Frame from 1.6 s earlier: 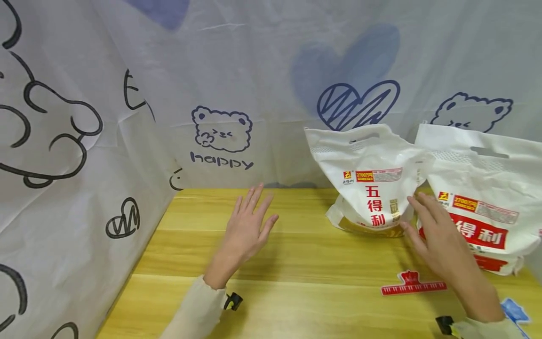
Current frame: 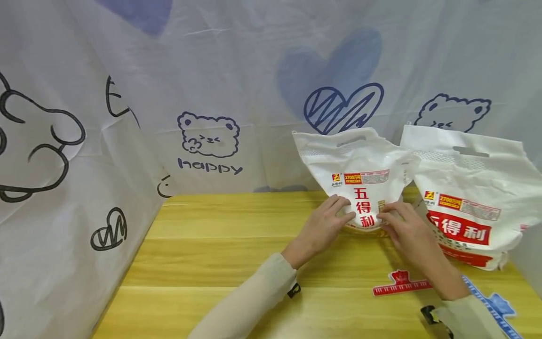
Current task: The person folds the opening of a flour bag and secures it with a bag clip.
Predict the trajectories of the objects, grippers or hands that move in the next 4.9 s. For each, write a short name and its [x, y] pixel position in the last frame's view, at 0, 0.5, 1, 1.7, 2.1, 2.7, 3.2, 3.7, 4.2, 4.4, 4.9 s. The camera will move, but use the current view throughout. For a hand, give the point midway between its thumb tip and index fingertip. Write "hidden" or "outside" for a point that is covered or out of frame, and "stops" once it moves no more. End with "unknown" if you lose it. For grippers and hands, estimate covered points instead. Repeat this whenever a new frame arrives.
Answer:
smaller white flour bag with gold base: [359, 185] [359, 185] [358, 187] [345, 189] [330, 191] [310, 197] [295, 203] [289, 207] stops
left hand: [344, 214] [346, 213] [346, 213] [333, 215] [321, 218] [301, 225] [288, 231] [283, 234] stops
right hand: [369, 217] [369, 218] [369, 219] [357, 222] [344, 224] [327, 229] [316, 235] [311, 238] stops

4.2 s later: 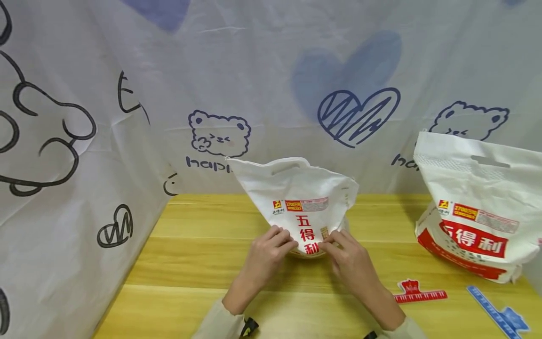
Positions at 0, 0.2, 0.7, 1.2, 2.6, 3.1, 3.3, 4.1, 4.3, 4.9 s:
left hand: [291, 239] [291, 238] [290, 241] [296, 213] [301, 162] [305, 172] [304, 172] [299, 173] stops
right hand: [320, 243] [320, 243] [320, 241] [338, 219] [346, 187] [344, 193] [342, 194] [332, 188] stops

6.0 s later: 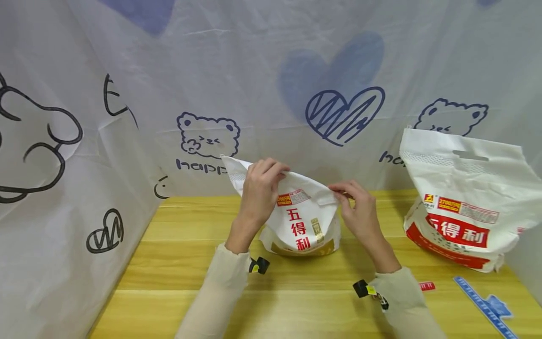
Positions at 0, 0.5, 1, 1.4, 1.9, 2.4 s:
right hand: [328, 190] [339, 198] [355, 211] [370, 222] [393, 238] [422, 254]

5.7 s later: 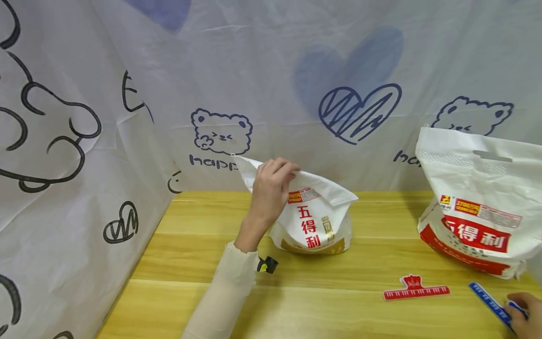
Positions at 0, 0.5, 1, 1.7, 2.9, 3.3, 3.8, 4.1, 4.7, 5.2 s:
blue piano-pattern bag clip: hidden hidden [484, 287] [466, 269] [427, 227] [419, 217] [417, 212] [414, 210] [394, 206] [381, 196]

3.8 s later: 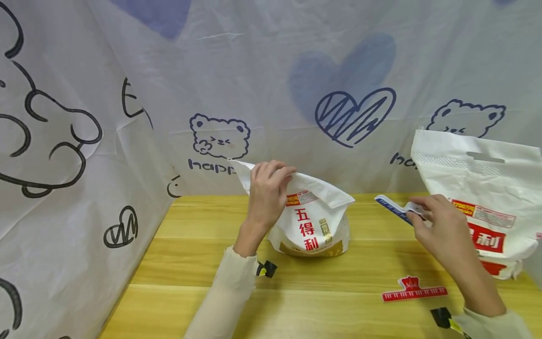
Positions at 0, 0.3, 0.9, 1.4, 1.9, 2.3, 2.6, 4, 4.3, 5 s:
blue piano-pattern bag clip: [400, 210] [396, 207] [380, 203] [366, 194] [357, 187] [350, 182] [346, 183] [332, 188] [327, 188] [320, 186]
right hand: [400, 207] [397, 201] [381, 197] [367, 188] [361, 181] [355, 176] [352, 177] [336, 181] [330, 180] [323, 179]

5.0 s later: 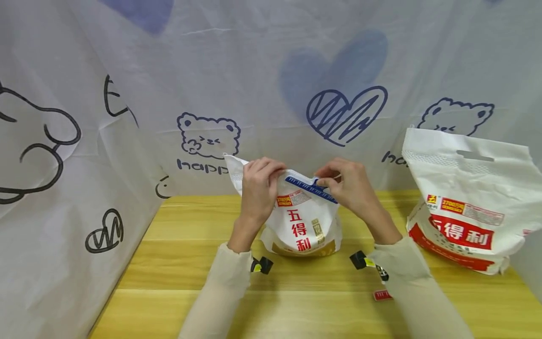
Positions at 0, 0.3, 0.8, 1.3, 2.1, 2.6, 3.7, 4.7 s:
left hand: [283, 168] [283, 168] [284, 168] [284, 171] [275, 179] [272, 198] [286, 232] [287, 239]
right hand: [315, 179] [314, 179] [313, 179] [314, 181] [327, 192] [326, 209] [312, 230] [311, 237]

